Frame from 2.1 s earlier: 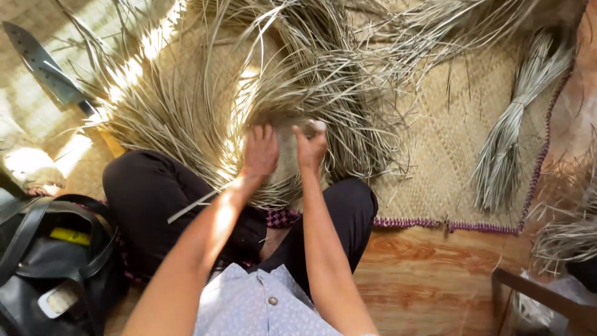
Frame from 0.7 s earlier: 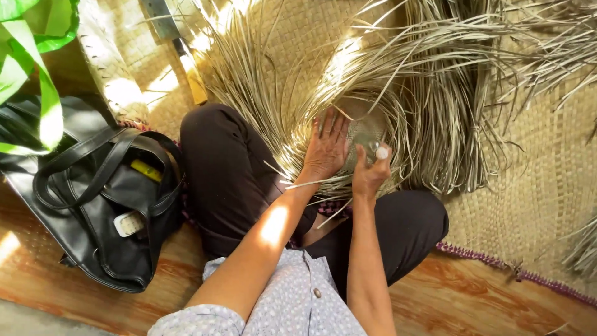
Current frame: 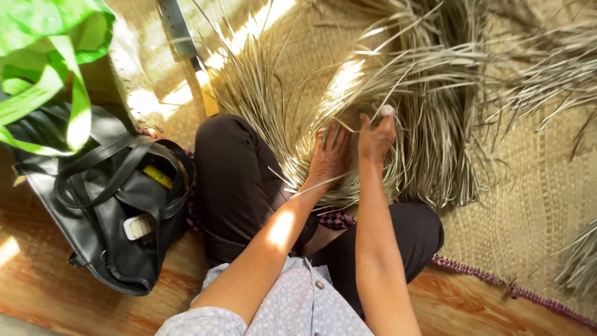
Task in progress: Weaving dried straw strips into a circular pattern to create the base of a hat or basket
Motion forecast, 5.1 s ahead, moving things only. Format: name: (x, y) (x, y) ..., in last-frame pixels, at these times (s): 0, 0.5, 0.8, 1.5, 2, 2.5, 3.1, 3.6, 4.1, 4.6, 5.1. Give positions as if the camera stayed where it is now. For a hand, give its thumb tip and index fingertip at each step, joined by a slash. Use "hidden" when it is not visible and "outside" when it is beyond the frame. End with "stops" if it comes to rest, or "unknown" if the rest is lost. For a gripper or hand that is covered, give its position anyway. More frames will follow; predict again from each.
round woven straw base with loose strands: (356, 131) (346, 147) (356, 152) (358, 149) (360, 144) (358, 143) (358, 145) (356, 141) (360, 143) (358, 136) (363, 156)
clear glass bottle with white cap: (381, 117) (418, 200) (370, 175) (373, 160) (378, 156) (375, 159) (375, 146) (368, 132) (373, 133) (373, 179) (384, 167)
left hand: (349, 152)/(351, 127) (337, 143)/(358, 130) (349, 155)/(353, 133) (348, 157)/(350, 133) (349, 155)/(351, 130) (349, 152)/(351, 128) (350, 152)/(348, 126) (349, 151)/(348, 125) (350, 153)/(349, 127) (366, 136)/(375, 129) (352, 158)/(351, 137)
right hand: (361, 113)/(385, 108) (408, 178)/(423, 191) (357, 166)/(379, 164) (356, 151)/(374, 147) (363, 151)/(385, 145) (358, 149)/(377, 146) (356, 140)/(376, 133) (353, 130)/(370, 121) (356, 132)/(375, 125) (360, 160)/(374, 165) (368, 159)/(388, 160)

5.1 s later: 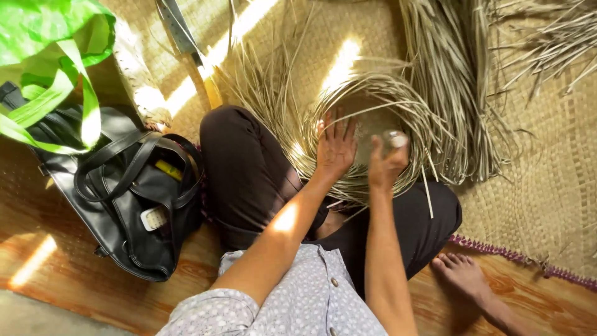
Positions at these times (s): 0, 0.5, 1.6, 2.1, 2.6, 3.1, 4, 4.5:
round woven straw base with loose strands: (368, 135) (369, 123) (370, 138) (359, 127) (363, 119) (356, 121) (355, 120) (358, 125)
clear glass bottle with white cap: (391, 143) (393, 102) (404, 154) (401, 145) (396, 101) (388, 102) (428, 148) (371, 135)
left hand: (358, 139)/(354, 117) (360, 129)/(358, 105) (352, 134)/(350, 121) (354, 121)/(347, 106) (353, 134)/(348, 107) (355, 132)/(350, 106) (345, 115)/(366, 103) (348, 133)/(349, 105)
right hand: (373, 136)/(394, 135) (370, 101)/(393, 94) (403, 135)/(411, 135) (383, 138)/(404, 137) (377, 100)/(402, 97) (369, 96)/(394, 93) (409, 130)/(436, 136) (359, 125)/(381, 122)

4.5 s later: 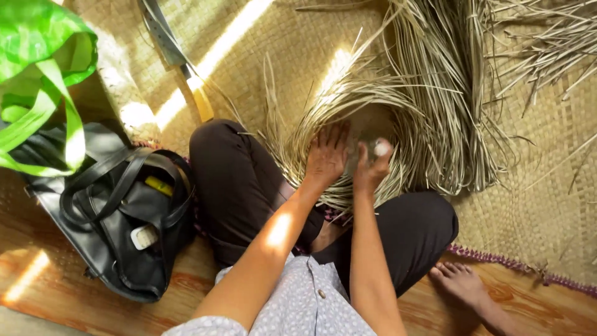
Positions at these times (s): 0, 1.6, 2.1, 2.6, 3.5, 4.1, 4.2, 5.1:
round woven straw base with loose strands: (359, 142) (354, 137) (358, 140) (357, 136) (355, 127) (354, 125) (353, 125) (362, 129)
clear glass bottle with white cap: (373, 151) (433, 170) (386, 140) (383, 133) (368, 145) (365, 107) (365, 101) (456, 167)
left hand: (349, 150)/(349, 123) (339, 131)/(356, 120) (345, 150)/(350, 125) (345, 146)/(350, 122) (341, 140)/(345, 114) (341, 138)/(346, 113) (341, 137)/(344, 112) (345, 127)/(369, 112)
right hand: (361, 142)/(383, 138) (413, 149)/(437, 158) (368, 130)/(388, 126) (363, 123)/(389, 118) (351, 137)/(370, 130) (347, 106)/(362, 96) (346, 104)/(362, 91) (437, 143)/(462, 153)

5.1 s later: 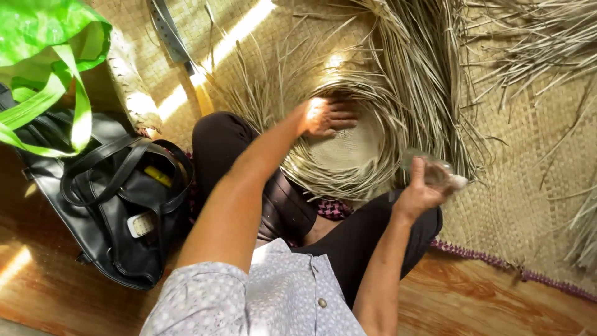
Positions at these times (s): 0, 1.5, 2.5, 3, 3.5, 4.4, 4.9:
clear glass bottle with white cap: (432, 173) (363, 128) (359, 162) (365, 142) (365, 139) (359, 157) (372, 116)
left hand: (331, 134)/(354, 121) (339, 146)/(338, 121) (342, 151)/(339, 124) (346, 140)/(343, 115) (345, 141)/(344, 115) (344, 146)/(336, 120) (342, 140)/(339, 115)
right hand: (414, 151)/(437, 160) (346, 121)/(369, 117) (346, 148)/(366, 147) (350, 129)/(368, 127) (348, 130)/(367, 126) (343, 150)/(361, 149) (354, 111)/(375, 107)

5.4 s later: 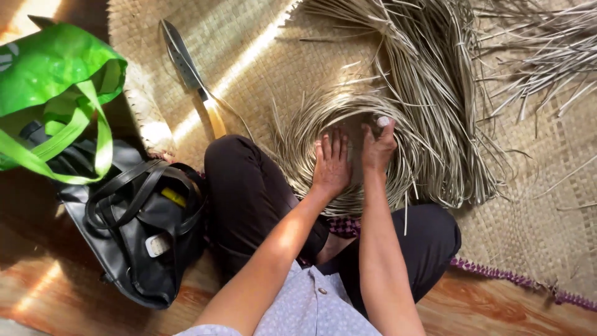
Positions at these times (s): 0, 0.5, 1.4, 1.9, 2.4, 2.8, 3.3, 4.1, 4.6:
round woven straw base with loose strands: (353, 151) (358, 167) (348, 165) (347, 162) (343, 157) (347, 154) (352, 151) (347, 155) (349, 147)
clear glass bottle with white cap: (380, 125) (365, 195) (373, 180) (362, 133) (349, 156) (372, 178) (372, 167) (368, 132) (417, 179)
left hand: (351, 164)/(345, 138) (335, 153)/(345, 146) (331, 179)/(336, 157) (336, 178)/(338, 154) (335, 175)/(333, 153) (342, 165)/(354, 145) (348, 163)/(343, 144) (338, 168)/(342, 146) (335, 152)/(347, 137)
right hand: (361, 129)/(383, 121) (350, 191)/(367, 189) (357, 176)/(374, 172) (346, 135)/(362, 126) (335, 153)/(352, 147) (358, 170)/(375, 171) (355, 159)/(374, 158) (349, 131)/(368, 127) (394, 160)/(415, 168)

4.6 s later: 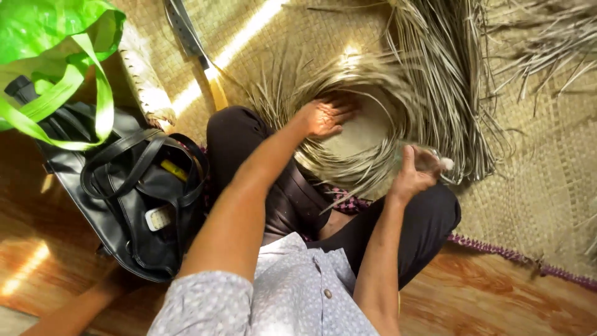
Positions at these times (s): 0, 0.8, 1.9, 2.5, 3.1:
round woven straw base with loose strands: (354, 123) (366, 132) (354, 127) (356, 126) (360, 122)
clear glass bottle with white cap: (425, 161) (377, 154) (392, 154) (380, 105) (382, 132)
left hand: (340, 128)/(354, 113) (358, 141)/(353, 116) (347, 132)/(363, 117) (345, 133)/(347, 112) (349, 129)/(348, 107)
right hand: (403, 139)/(424, 149) (362, 139)/(382, 136) (373, 138)/(395, 142) (361, 99)/(382, 95) (366, 120)/(385, 119)

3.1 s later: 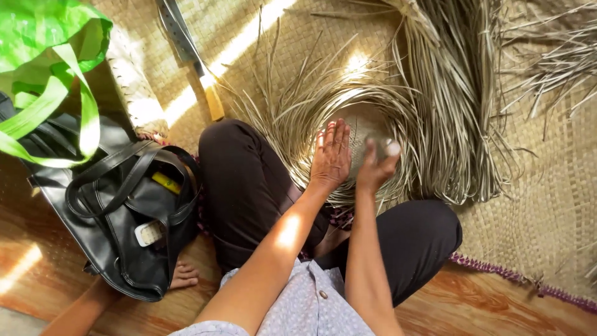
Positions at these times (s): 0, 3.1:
round woven straw base with loose strands: (359, 140) (343, 109)
clear glass bottle with white cap: (382, 149) (376, 100)
right hand: (366, 136)/(387, 137) (363, 87)/(383, 84)

